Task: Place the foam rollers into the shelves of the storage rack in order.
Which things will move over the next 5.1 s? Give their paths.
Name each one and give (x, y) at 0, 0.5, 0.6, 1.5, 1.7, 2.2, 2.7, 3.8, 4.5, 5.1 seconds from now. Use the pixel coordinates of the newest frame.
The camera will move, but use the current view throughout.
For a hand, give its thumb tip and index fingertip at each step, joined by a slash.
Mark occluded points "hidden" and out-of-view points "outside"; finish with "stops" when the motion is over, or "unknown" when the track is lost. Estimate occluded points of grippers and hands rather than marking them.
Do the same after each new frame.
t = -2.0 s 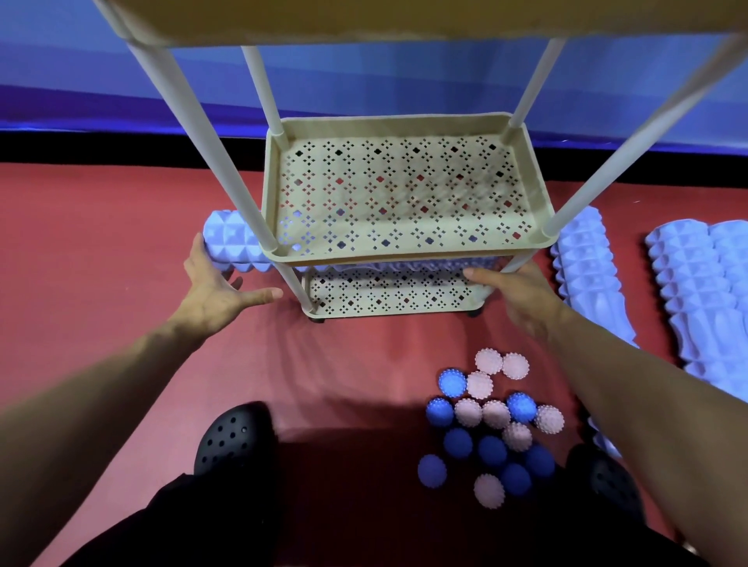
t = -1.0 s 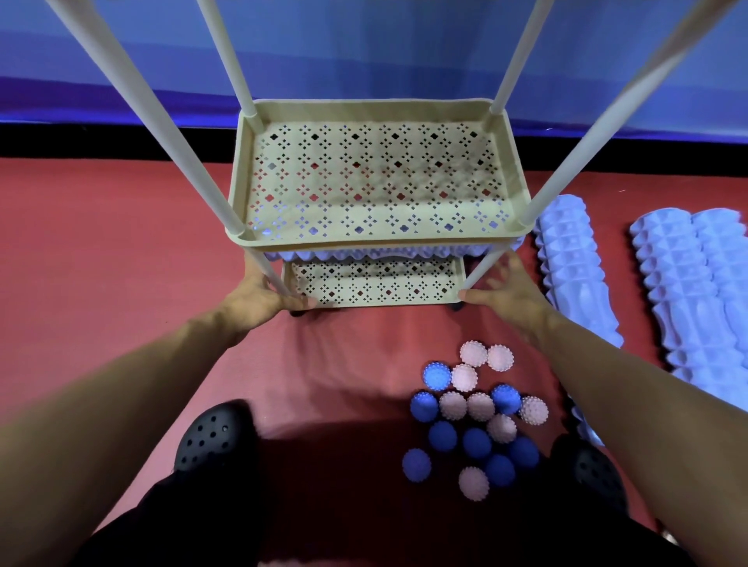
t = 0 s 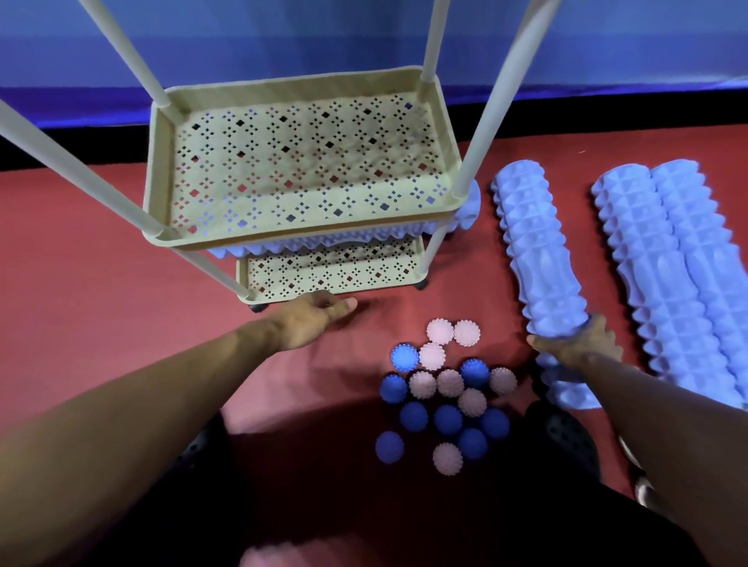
blue textured foam roller: (546, 275) (650, 296) (721, 322) hidden hidden hidden outside (335, 282) (325, 279) (285, 264)
left hand: (358, 302)/(345, 316) (407, 342)/(365, 286) (430, 375)/(368, 295) unknown
right hand: (526, 335)/(587, 324) (558, 320)/(551, 352) (610, 331)/(554, 350) unknown

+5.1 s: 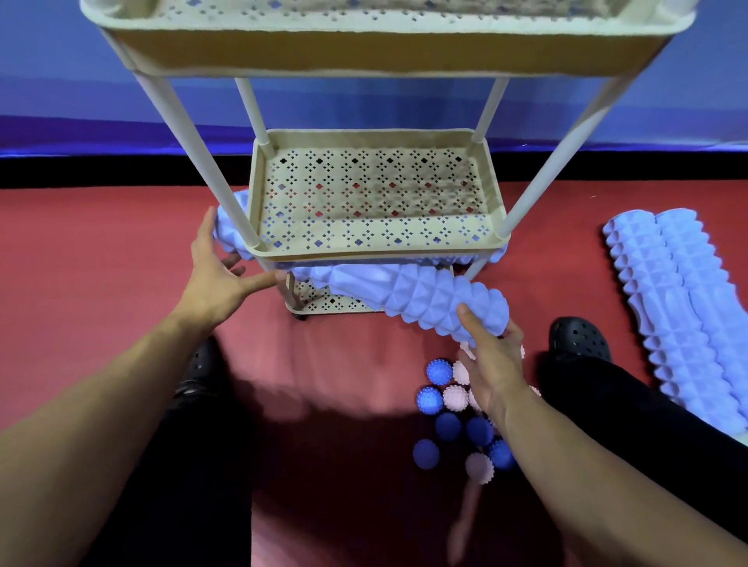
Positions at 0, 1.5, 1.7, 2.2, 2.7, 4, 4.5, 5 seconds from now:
blue textured foam roller: (365, 278) (317, 250) (319, 252) (365, 245) (381, 255) (364, 254) stops
blue textured foam roller: (662, 316) (662, 316) (662, 316) (662, 316) (662, 316) (662, 316) (662, 316) (644, 310)
left hand: (287, 276)/(226, 211) (242, 275)/(155, 209) (245, 275)/(159, 212) (290, 284)/(217, 227) (300, 305)/(249, 253) unknown
right hand: (457, 309)/(466, 303) (432, 289)/(435, 273) (436, 293)/(437, 277) (468, 274)/(496, 231) (475, 288)/(512, 242) outside outside outside

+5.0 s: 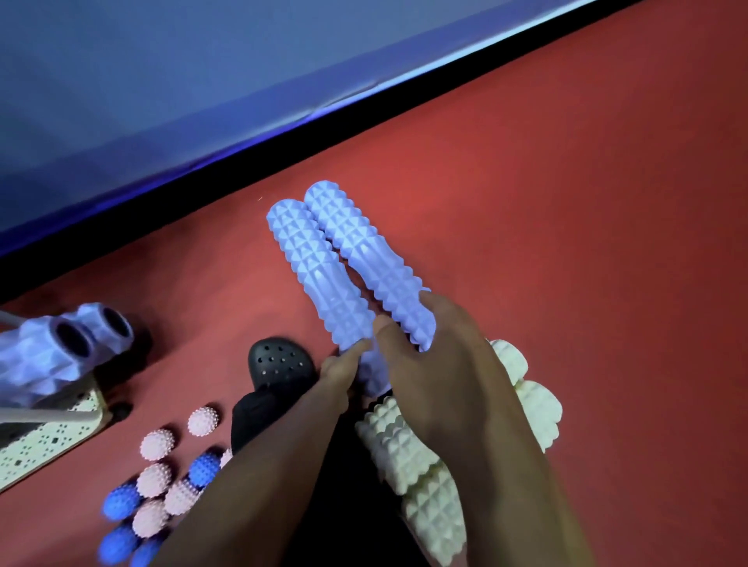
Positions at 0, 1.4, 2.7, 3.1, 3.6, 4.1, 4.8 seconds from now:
blue textured foam roller: (331, 290) outside outside outside outside outside outside
left hand: (369, 346)/(361, 355) outside outside outside outside unknown
right hand: (379, 310)/(401, 298) outside outside outside outside outside outside

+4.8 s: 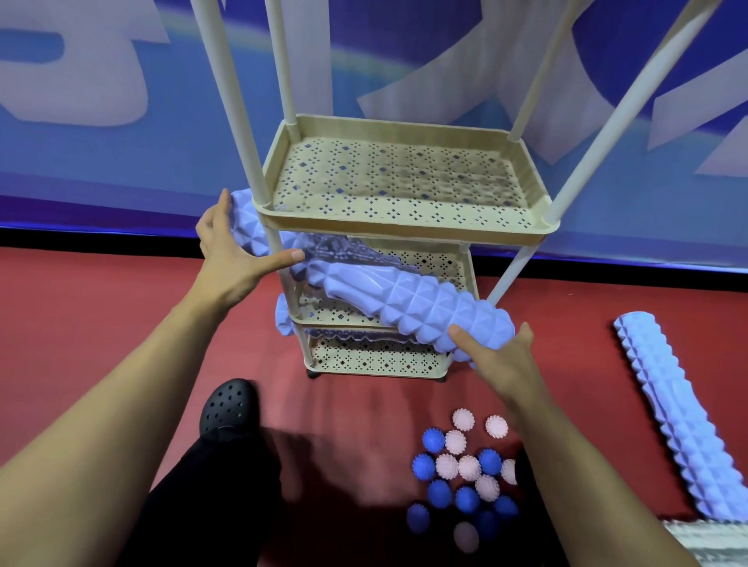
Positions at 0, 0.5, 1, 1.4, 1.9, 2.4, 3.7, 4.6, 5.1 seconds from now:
blue textured foam roller: (365, 284) (363, 282) (365, 287) (356, 270) (329, 252) (343, 243) (396, 271) stops
blue textured foam roller: (684, 413) (684, 413) (684, 413) (684, 413) (684, 413) (684, 413) (684, 413) (672, 401) (674, 407)
left hand: (303, 255)/(227, 192) (268, 237)/(220, 198) (215, 224)/(239, 224) (198, 190)/(242, 199) (154, 209)/(194, 211) (170, 211)/(205, 217) (377, 346)/(361, 327) (584, 412)/(567, 393) (583, 425)/(562, 404)
right hand: (451, 329)/(514, 313) (452, 322)/(486, 330) (453, 332)/(467, 332) (447, 336)/(454, 323) (447, 295)/(477, 281) (470, 296)/(466, 270) (534, 334)/(563, 307) (678, 470)/(735, 476) (658, 437)/(653, 459)

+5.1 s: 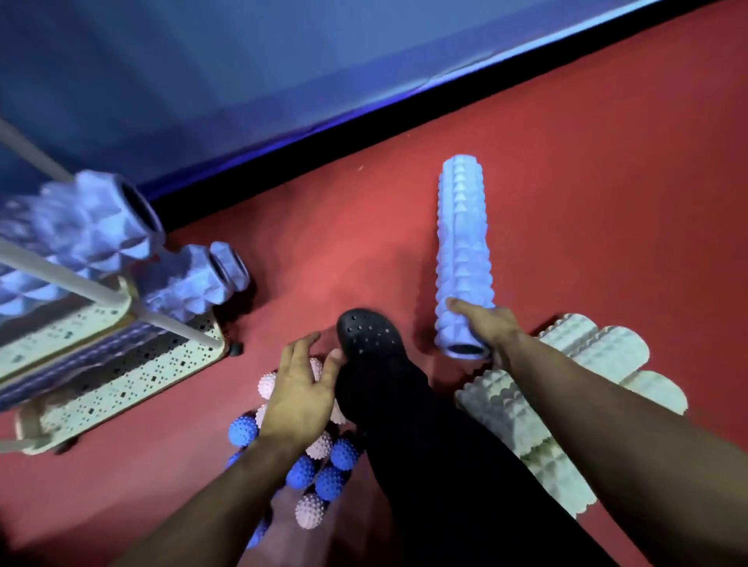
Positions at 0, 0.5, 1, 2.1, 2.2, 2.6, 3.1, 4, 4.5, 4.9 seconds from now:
blue textured foam roller: (464, 251) hidden hidden hidden hidden outside outside outside outside outside

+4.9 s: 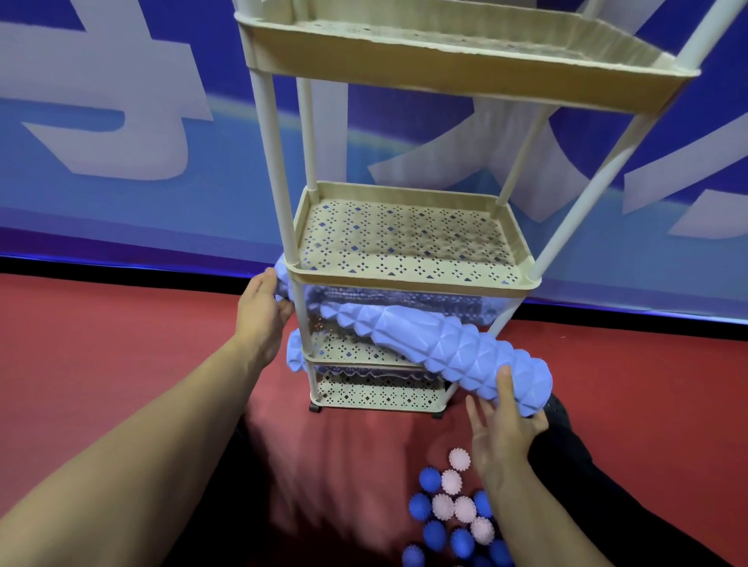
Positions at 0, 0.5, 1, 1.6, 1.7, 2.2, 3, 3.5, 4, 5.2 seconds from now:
blue textured foam roller: (414, 337) (372, 312) (350, 299) (356, 288) (363, 289) (396, 297) (402, 313) (387, 299) stops
left hand: (278, 276)/(288, 281) (246, 261)/(250, 261) (224, 251)/(228, 246) (232, 262)/(234, 262) (239, 265)/(240, 264) (279, 292)/(272, 283) (316, 325)/(282, 301) (392, 394)/(347, 378) outside outside
right hand: (500, 368)/(516, 378) (491, 346)/(481, 368) (450, 331)/(485, 325) (471, 324)/(472, 302) (473, 316)/(478, 289) (494, 323)/(509, 301) (500, 343)/(521, 319) (581, 401)/(602, 377) outside outside

